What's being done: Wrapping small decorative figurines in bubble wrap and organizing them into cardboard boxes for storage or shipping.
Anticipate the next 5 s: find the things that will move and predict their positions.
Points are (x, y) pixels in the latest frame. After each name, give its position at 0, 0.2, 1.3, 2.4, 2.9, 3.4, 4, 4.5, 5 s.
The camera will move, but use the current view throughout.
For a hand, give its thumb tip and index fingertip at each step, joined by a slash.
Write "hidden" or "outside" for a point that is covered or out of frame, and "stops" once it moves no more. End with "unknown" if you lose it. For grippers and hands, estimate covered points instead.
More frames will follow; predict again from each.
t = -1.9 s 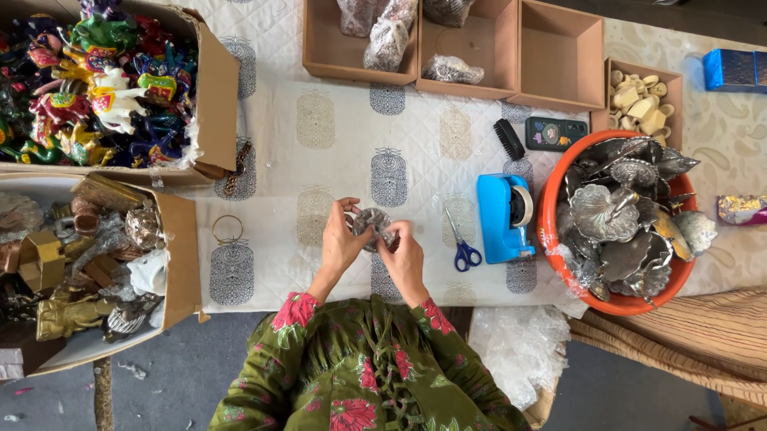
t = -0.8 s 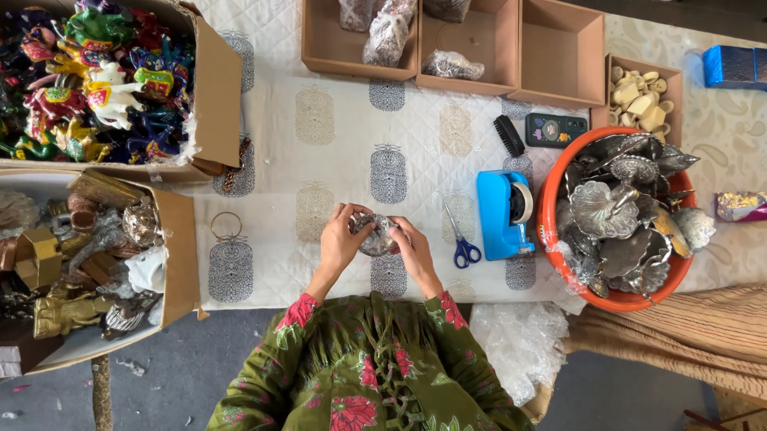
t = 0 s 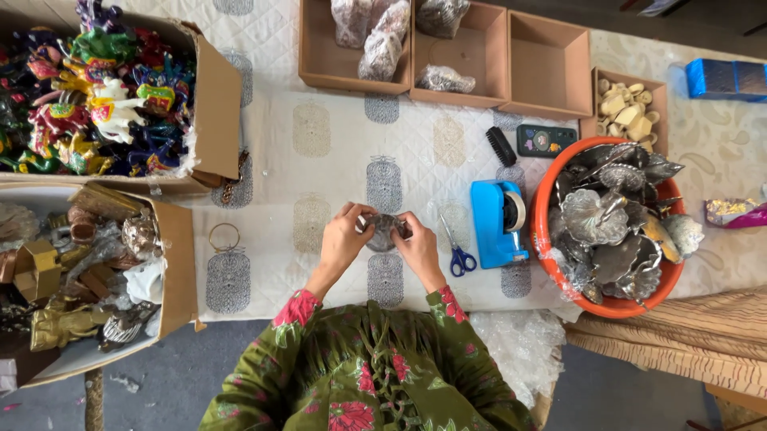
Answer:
bubble-wrapped metal figurine: (381, 231) (387, 184) (377, 221) (367, 202) (367, 199) (383, 204) (389, 199) (382, 200) (378, 199)
left hand: (372, 227)/(373, 212) (375, 210)/(376, 200) (352, 242)/(352, 215) (354, 227)/(353, 208) (353, 207)/(360, 190) (371, 232)/(352, 197) (385, 190)/(384, 181) (370, 201)/(368, 183) (374, 201)/(365, 161)
right hand: (391, 232)/(396, 222) (395, 214)/(402, 211) (370, 246)/(388, 225) (370, 242)/(381, 231) (361, 241)/(378, 223) (397, 205)/(406, 188) (392, 207)/(407, 182) (394, 198)/(398, 190) (393, 199)/(396, 190)

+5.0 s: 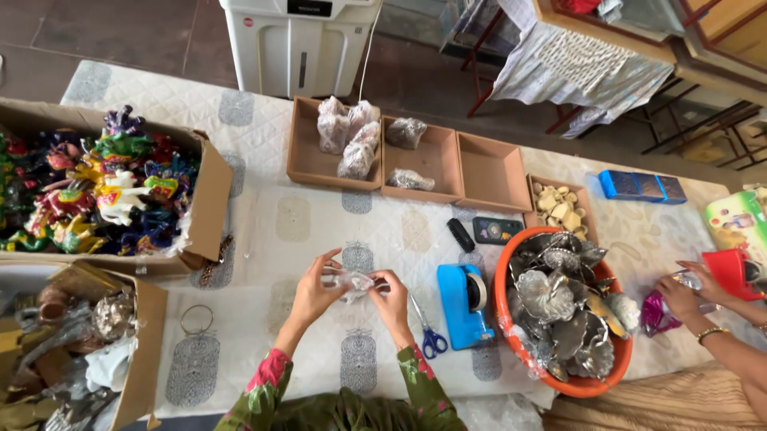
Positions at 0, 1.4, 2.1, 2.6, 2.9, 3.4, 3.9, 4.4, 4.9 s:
left hand: (351, 286)/(343, 249) (356, 273)/(348, 250) (359, 280)/(356, 249) (346, 285)/(360, 272) (347, 288)/(359, 278) (337, 300)/(352, 285) (353, 292)/(355, 280) (348, 294)/(352, 281) (345, 293)/(354, 279)
right hand: (369, 285)/(371, 276) (369, 281)/(370, 275) (357, 285)/(364, 273) (368, 289)/(360, 279) (368, 294)/(363, 288) (367, 297)/(364, 295) (362, 302)/(356, 293) (363, 311)/(363, 297) (363, 294)/(364, 272)

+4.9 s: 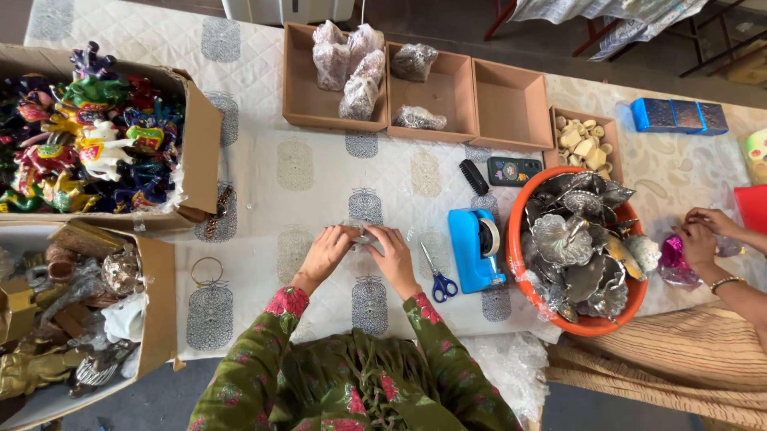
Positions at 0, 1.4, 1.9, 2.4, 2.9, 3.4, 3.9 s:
left hand: (349, 245)/(358, 231) (358, 246)/(356, 224) (360, 231)/(354, 214) (365, 228)/(354, 211) (362, 224)/(350, 209) (365, 230)/(353, 212) (365, 230)/(353, 213)
right hand: (367, 246)/(368, 224) (370, 246)/(369, 225) (373, 233)/(373, 211) (372, 227)/(375, 204) (485, 262)/(488, 255) (494, 274)/(499, 272) (502, 270)/(505, 267)

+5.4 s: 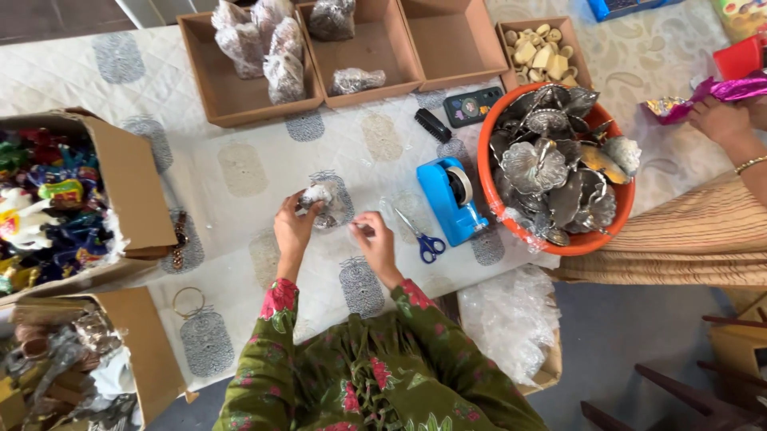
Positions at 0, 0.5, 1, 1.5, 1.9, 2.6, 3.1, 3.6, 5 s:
piece of clear tape: (355, 225) (327, 201) hidden hidden hidden hidden hidden hidden hidden
left hand: (321, 203)/(305, 190) (322, 206)/(305, 191) (320, 208)/(307, 190) (316, 222)/(308, 191) (322, 205)/(304, 195) (321, 211)/(304, 198) (323, 224)/(313, 205) (324, 236)/(293, 195) (327, 250)/(302, 227)
right hand: (351, 226)/(359, 218) (326, 203)/(338, 197) (324, 205)/(336, 201) (324, 208)/(334, 205) (325, 205)/(337, 203) (328, 209)/(343, 211) (334, 219)/(347, 217) (343, 242)/(351, 232) (330, 227)/(337, 194)

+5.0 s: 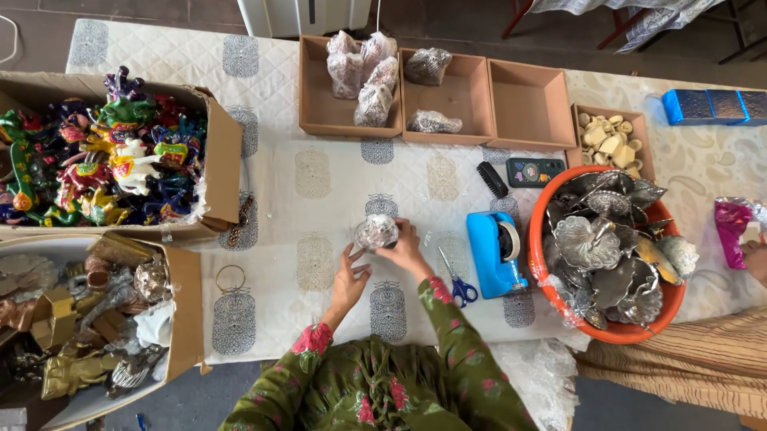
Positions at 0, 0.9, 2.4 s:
bubble-wrapped metal figurine: (376, 232) (377, 233) (371, 261)
left hand: (368, 271)/(351, 243) (360, 256)/(348, 221) (373, 280)/(357, 248)
right hand: (376, 250)/(390, 221) (375, 256)/(393, 241) (372, 277)/(388, 242)

